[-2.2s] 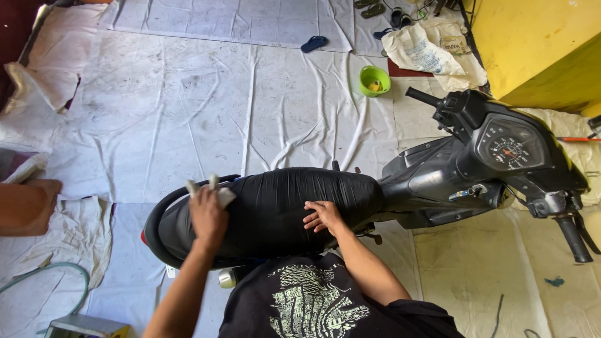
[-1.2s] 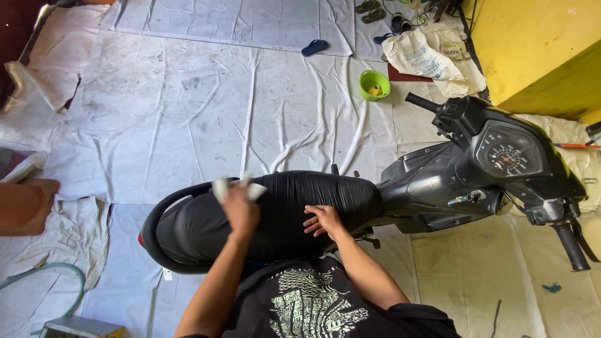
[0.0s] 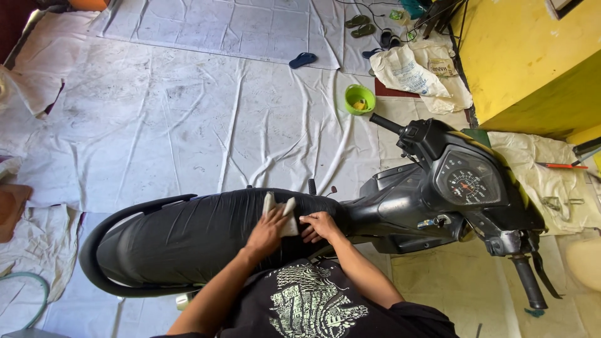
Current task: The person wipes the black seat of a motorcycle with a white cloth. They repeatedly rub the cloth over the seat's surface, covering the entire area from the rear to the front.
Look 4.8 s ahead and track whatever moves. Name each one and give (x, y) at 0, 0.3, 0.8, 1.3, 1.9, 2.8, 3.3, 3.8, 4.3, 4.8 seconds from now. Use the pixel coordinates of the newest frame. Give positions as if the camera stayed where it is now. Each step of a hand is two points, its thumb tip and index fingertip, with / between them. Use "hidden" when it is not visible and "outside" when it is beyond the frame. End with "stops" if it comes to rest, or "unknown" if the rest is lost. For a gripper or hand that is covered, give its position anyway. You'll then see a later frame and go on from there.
white cloth: (280, 213) (245, 198) (293, 223) (286, 204) (230, 224) (154, 210) (213, 228) (110, 219) (181, 224) (145, 228)
left hand: (279, 231)/(290, 214) (249, 214)/(250, 195) (289, 237)/(300, 225) (297, 212)/(300, 193) (225, 237)/(233, 221) (161, 215)/(151, 204) (212, 244)/(231, 231) (127, 237)/(118, 214) (178, 245)/(202, 226) (149, 253)/(157, 222)
right hand: (301, 218)/(301, 223) (305, 221)/(305, 225) (310, 227)/(309, 231) (313, 226)/(313, 231) (314, 223)/(314, 229) (293, 214)/(291, 221) (263, 218)/(264, 220) (267, 218)/(266, 221) stops

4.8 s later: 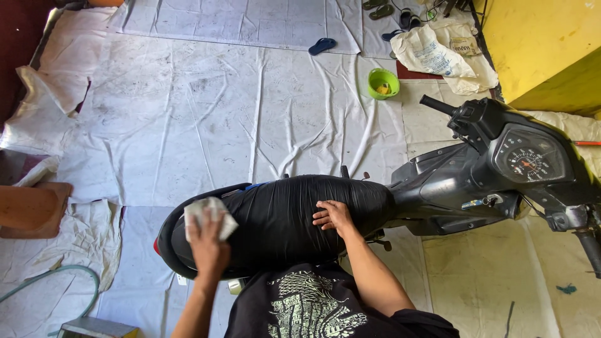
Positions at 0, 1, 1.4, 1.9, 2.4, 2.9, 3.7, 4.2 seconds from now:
white cloth: (209, 218) (190, 226) (191, 221) (193, 225) (270, 218) (236, 198) (303, 208) (319, 183)
left hand: (214, 242)/(221, 211) (197, 244)/(189, 217) (199, 236)/(193, 211) (203, 238)/(193, 215) (279, 229)/(290, 211) (244, 200)/(249, 189) (291, 203)/(280, 195) (203, 226)/(195, 218)
right hand: (321, 203)/(317, 205) (320, 204)/(317, 208) (320, 202)/(318, 205) (319, 203)/(318, 206) (319, 202)/(318, 205) (320, 202)/(319, 206) (303, 206)/(304, 195) (324, 190)/(325, 182)

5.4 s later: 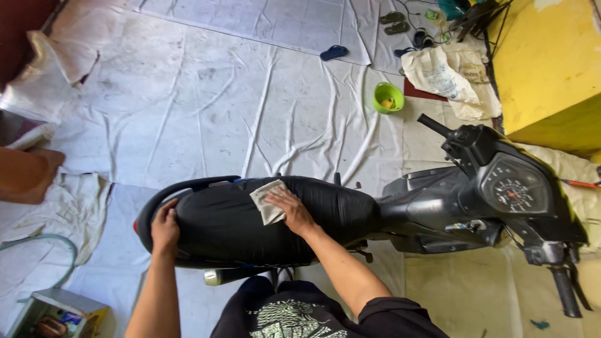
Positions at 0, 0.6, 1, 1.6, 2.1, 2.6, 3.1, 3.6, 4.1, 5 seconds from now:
white cloth: (269, 202) (315, 175) (193, 199) (202, 195) (248, 196) (193, 224) (282, 179) (235, 191) (185, 209) (238, 195)
left hand: (176, 208)/(177, 198) (173, 217)/(177, 197) (169, 202)/(175, 196) (156, 198)/(174, 195) (160, 198)/(176, 193) (158, 203)/(177, 198) (159, 202)/(176, 197) (166, 202)/(181, 196) (161, 201)/(180, 196) (159, 203)/(179, 197)
right hand: (281, 205)/(265, 197) (316, 184)/(317, 181) (199, 208)/(189, 195) (205, 199)/(191, 190) (254, 195)/(245, 189) (200, 228)/(196, 219) (287, 187)/(285, 181) (243, 197)/(236, 189) (196, 219)/(189, 214) (246, 201)/(235, 195)

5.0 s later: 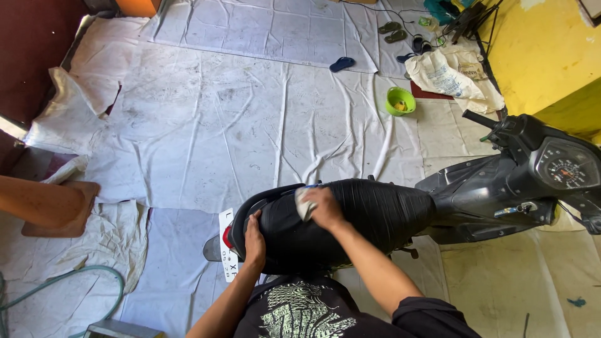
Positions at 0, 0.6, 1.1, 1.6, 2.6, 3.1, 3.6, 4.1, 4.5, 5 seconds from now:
white cloth: (306, 202) (269, 207) (316, 182) (328, 173) (310, 188) (296, 223) (381, 190) (306, 209) (347, 206) (398, 170)
left hand: (250, 214)/(261, 207) (250, 214)/(261, 208) (251, 214)/(262, 207) (252, 214)/(263, 207) (252, 212)/(258, 208) (255, 211)/(252, 210) (277, 221)/(254, 208) (257, 218)/(251, 208) (242, 223)/(244, 211) (245, 223)/(244, 213)
right hand: (314, 206)/(304, 202) (282, 213)/(268, 207) (318, 190)/(316, 182) (321, 167)/(327, 159) (313, 194)/(307, 185) (300, 228)/(290, 218) (381, 194)/(383, 188) (309, 221)/(311, 211) (356, 189)/(353, 189) (390, 171)/(392, 182)

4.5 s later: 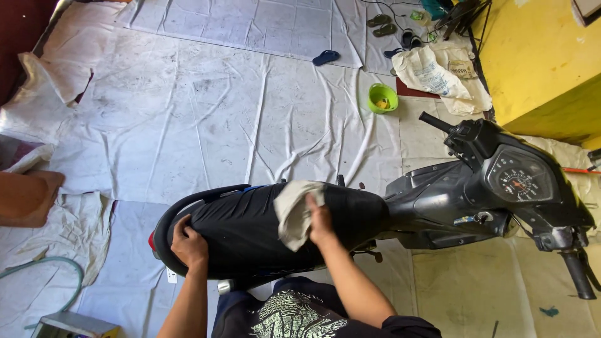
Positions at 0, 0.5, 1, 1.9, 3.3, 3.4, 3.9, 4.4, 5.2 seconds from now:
white cloth: (298, 212) (361, 175) (272, 199) (260, 204) (258, 218) (261, 220) (196, 223) (175, 194) (193, 202)
left hand: (186, 227)/(189, 214) (187, 227)/(188, 216) (185, 226)/(186, 216) (187, 225)/(188, 217) (229, 218)/(245, 205) (241, 217)/(250, 210) (169, 219)/(185, 214) (184, 199)/(186, 192) (173, 198)/(178, 193)
right hand: (306, 195)/(307, 194) (351, 177)/(356, 187) (265, 199)/(268, 200) (248, 221)/(251, 209) (264, 201)/(259, 199) (265, 206)/(260, 200) (295, 197)/(289, 196) (301, 198)/(294, 198) (302, 198)/(296, 198)

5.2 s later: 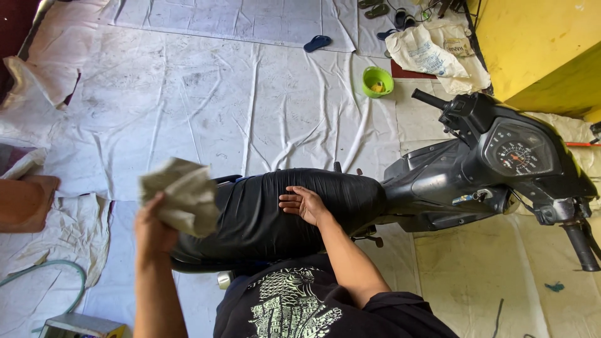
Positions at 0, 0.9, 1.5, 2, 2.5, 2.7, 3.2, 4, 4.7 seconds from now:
white cloth: (181, 195) (185, 205) (271, 220) (147, 181) (259, 216) (256, 222) (208, 210) (171, 200) (252, 215)
left hand: (160, 191)/(165, 187) (161, 197)/(172, 193) (278, 229)/(284, 212) (166, 186)/(165, 172) (274, 227)/(280, 216) (237, 208)/(239, 206) (229, 215)/(232, 189) (163, 189)/(170, 187) (234, 202)/(238, 202)

